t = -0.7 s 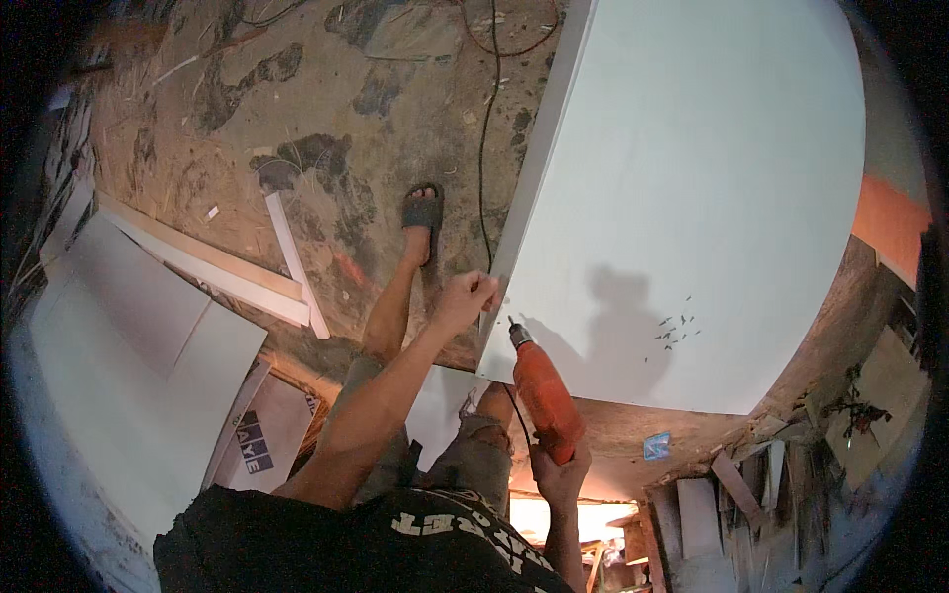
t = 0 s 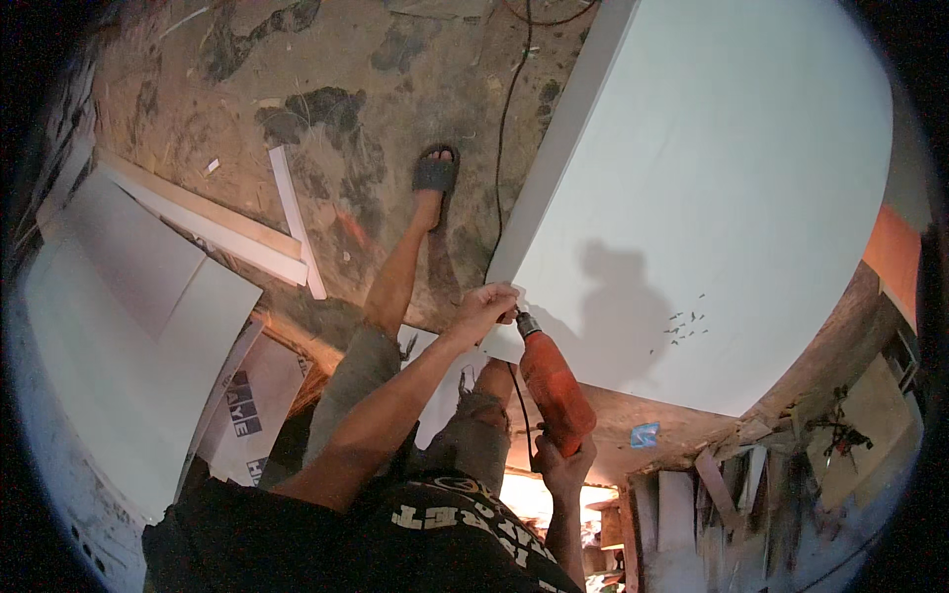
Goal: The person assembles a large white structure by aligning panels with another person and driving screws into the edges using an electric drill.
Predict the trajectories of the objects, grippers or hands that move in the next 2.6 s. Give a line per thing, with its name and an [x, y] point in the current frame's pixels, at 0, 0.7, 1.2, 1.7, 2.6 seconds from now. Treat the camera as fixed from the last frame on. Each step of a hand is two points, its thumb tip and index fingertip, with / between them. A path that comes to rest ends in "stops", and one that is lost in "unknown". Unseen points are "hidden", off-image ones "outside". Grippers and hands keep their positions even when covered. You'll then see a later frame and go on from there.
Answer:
orange electric drill: [556, 390] [566, 384] [591, 370] [606, 339] [586, 354]
small dark screw: hidden [518, 302] [541, 268] [555, 245] [544, 272]
left hand: [513, 300]/[517, 296] [511, 291]/[518, 288] [526, 256]/[529, 246] [545, 241]/[539, 223] [510, 248]/[497, 224]
right hand: [547, 438]/[557, 420] [556, 438]/[560, 422] [572, 417]/[572, 406] [590, 390]/[594, 379] [574, 403]/[578, 387]

